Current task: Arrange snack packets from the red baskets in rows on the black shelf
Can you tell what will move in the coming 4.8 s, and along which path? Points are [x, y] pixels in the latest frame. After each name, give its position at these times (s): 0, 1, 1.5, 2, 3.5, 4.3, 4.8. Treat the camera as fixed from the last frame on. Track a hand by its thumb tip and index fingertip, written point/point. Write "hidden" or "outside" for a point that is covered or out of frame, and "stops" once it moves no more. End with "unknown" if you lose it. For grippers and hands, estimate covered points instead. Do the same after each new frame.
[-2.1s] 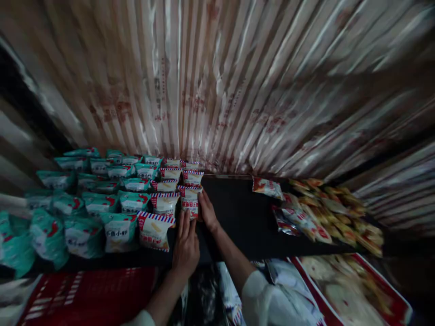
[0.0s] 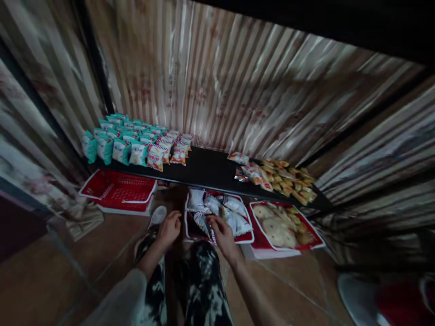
white snack packet with striped edges: hidden hidden [215, 211] [205, 210] [182, 201] [187, 181] [185, 158]
red basket of white snack packets: [219, 216] [217, 219] [209, 215] [195, 212] [199, 214] stops
left hand: [176, 220]/[183, 217] [191, 240]/[192, 243] [195, 220]/[196, 219] [181, 237]/[178, 240] [183, 207]/[182, 202] [179, 184]/[183, 180] [179, 173]/[178, 160]
right hand: [211, 220]/[206, 220] [218, 217]/[215, 217] [217, 219]/[213, 221] [210, 205]/[206, 205] unknown

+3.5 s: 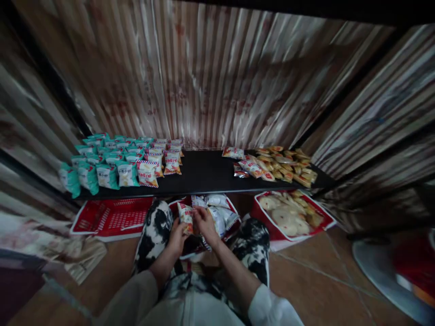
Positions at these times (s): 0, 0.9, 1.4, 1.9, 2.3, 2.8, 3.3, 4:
white snack packet with striped edges: [186, 217] [183, 191] [175, 164] [170, 162] stops
white snack packet with striped edges: hidden hidden hidden hidden hidden hidden [190, 205] [195, 197]
left hand: [188, 224]/[186, 218] [178, 201]/[181, 195] [175, 187]/[172, 173] [172, 187]/[171, 173] [174, 188]/[172, 173] [183, 208]/[188, 201] [191, 208]/[193, 209] [188, 206]/[185, 197]

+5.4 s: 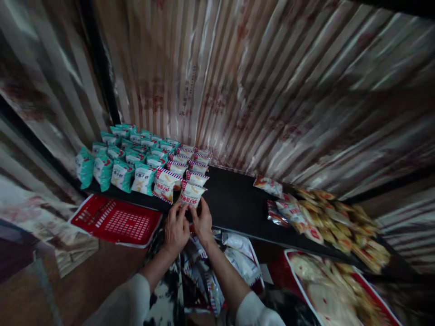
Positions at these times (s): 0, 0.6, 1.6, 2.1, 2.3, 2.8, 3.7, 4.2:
white snack packet with striped edges: hidden hidden hidden hidden hidden [234, 243] [248, 252] [246, 240]
left hand: [183, 218]/[187, 204] [183, 219]/[187, 203] [184, 217]/[190, 201] [184, 218]/[190, 202] [182, 218]/[188, 203] [182, 226]/[189, 217] [216, 246]/[217, 238] [240, 244]/[230, 230]
right hand: [193, 205]/[198, 196] [190, 204]/[197, 196] [197, 198]/[199, 189] [201, 203]/[201, 195] [216, 218]/[213, 211] [239, 248]/[239, 240] [255, 257]/[249, 244] unknown

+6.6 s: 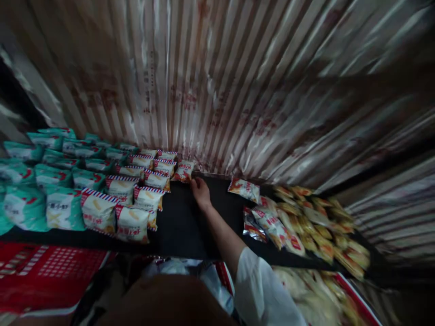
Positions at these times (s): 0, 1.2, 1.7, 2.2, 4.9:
white snack packet with striped edges: hidden outside outside outside [178, 182]
right hand: [192, 180]/[194, 178] outside/[200, 302] outside/[204, 299] [198, 306]/[216, 272] [184, 192]/[188, 184]

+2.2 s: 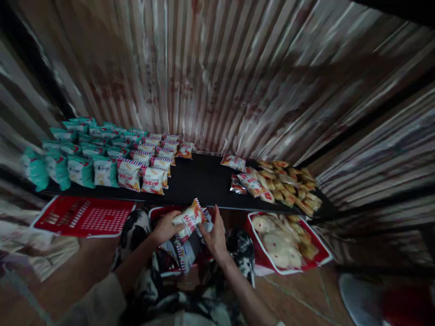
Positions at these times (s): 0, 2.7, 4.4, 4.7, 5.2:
white snack packet with striped edges: [190, 219] [185, 154] stops
white snack packet with striped edges: hidden hidden [196, 213] [197, 218] [202, 230]
left hand: [184, 225]/[183, 215] [182, 177]/[185, 169] unknown
right hand: [201, 222]/[212, 206] [188, 164]/[191, 159] [203, 215]/[201, 218] [213, 217]/[209, 218] [214, 230]/[206, 231]

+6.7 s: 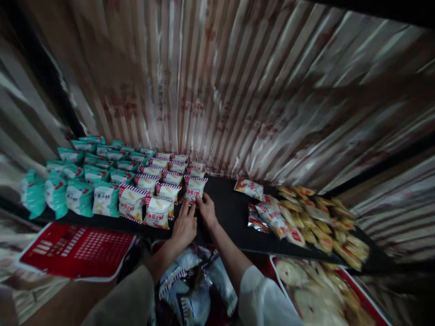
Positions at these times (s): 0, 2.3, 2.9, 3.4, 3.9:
white snack packet with striped edges: hidden [223, 292] [202, 268] [200, 227] [192, 201]
right hand: [197, 195]/[197, 192] [231, 306]/[222, 281] [215, 284]/[207, 268] [201, 240]/[201, 230] [194, 212]/[197, 203]

